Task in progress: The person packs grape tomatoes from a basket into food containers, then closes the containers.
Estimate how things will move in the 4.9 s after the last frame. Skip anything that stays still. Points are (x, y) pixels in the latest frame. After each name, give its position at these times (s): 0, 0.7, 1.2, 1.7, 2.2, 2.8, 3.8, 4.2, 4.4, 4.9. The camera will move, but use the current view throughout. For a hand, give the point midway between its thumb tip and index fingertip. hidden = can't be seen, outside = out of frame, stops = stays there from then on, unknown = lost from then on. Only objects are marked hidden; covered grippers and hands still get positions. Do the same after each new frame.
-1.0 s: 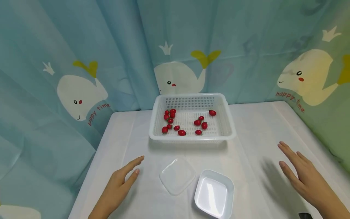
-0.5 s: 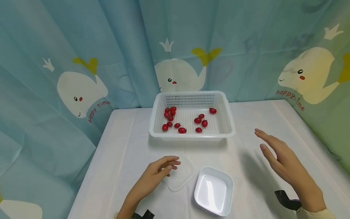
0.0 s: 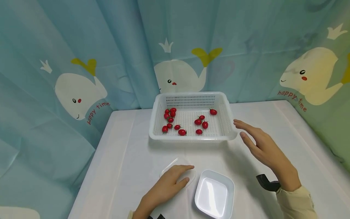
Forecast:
clear plastic lid: (178, 173) (177, 171) (169, 169) (161, 166) (155, 163) (147, 152) (120, 155) (123, 157) (123, 158) (126, 157)
left hand: (192, 174) (188, 180) (181, 175) (171, 169) (166, 165) (152, 155) (103, 153) (108, 157) (109, 158) (118, 150)
right hand: (237, 129) (220, 121) (211, 123) (206, 122) (204, 124) (205, 123) (205, 124) (204, 127) stops

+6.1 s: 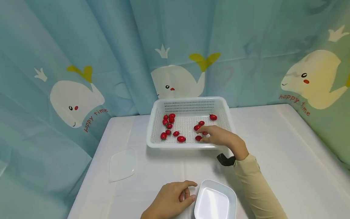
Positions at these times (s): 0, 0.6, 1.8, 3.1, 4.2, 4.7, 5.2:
white square food container: (215, 203) (217, 200) (209, 195) (191, 177) stops
red grape tomato: (199, 138) (198, 140) (201, 143) (201, 135) (199, 141) (193, 155) (190, 165)
left hand: (197, 194) (200, 198) (196, 184) (177, 169) stops
right hand: (199, 138) (197, 142) (199, 146) (201, 137) (200, 142) (194, 155) (190, 167)

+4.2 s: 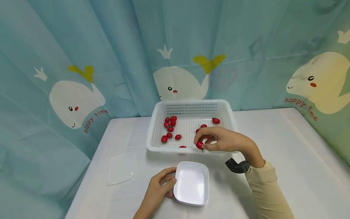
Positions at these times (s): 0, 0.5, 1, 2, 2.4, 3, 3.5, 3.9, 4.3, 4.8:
red grape tomato: (200, 145) (193, 160) (190, 171) (189, 185) (189, 185) (192, 190) stops
right hand: (200, 146) (194, 160) (190, 173) (189, 187) (190, 189) (189, 188) (188, 167) (190, 141) (198, 131) (201, 140)

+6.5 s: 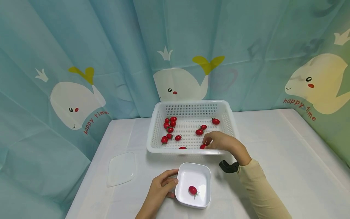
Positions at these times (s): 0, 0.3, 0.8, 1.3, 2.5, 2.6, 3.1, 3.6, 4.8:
red grape tomato: (203, 147) (203, 148) (202, 148) (202, 148) (199, 144) (199, 146) (198, 151) (193, 168) (189, 186)
right hand: (205, 148) (205, 149) (204, 150) (204, 150) (201, 144) (200, 145) (199, 152) (194, 167) (190, 187)

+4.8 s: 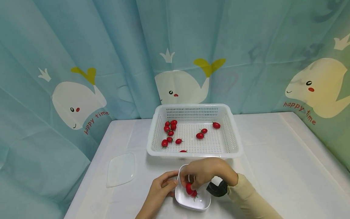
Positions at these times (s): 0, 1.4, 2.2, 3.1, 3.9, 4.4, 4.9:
red grape tomato: (200, 136) (200, 136) (200, 136) (200, 136) (199, 138) (202, 150) (203, 153)
right hand: (190, 190) (190, 178) (199, 145) (192, 141) (199, 143) (200, 152) (203, 155)

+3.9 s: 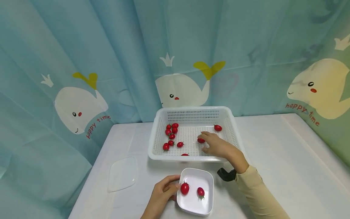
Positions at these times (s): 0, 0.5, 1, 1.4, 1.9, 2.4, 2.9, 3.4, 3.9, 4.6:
red grape tomato: (201, 141) (204, 153) (204, 156) (205, 154) (202, 151) (199, 151) (197, 155) (202, 186) stops
left hand: (180, 181) (180, 181) (180, 181) (180, 180) (180, 180) (176, 176) (175, 174) (181, 179) stops
right hand: (201, 145) (202, 155) (205, 158) (206, 156) (203, 153) (201, 153) (198, 157) (198, 169) (199, 169) (197, 139)

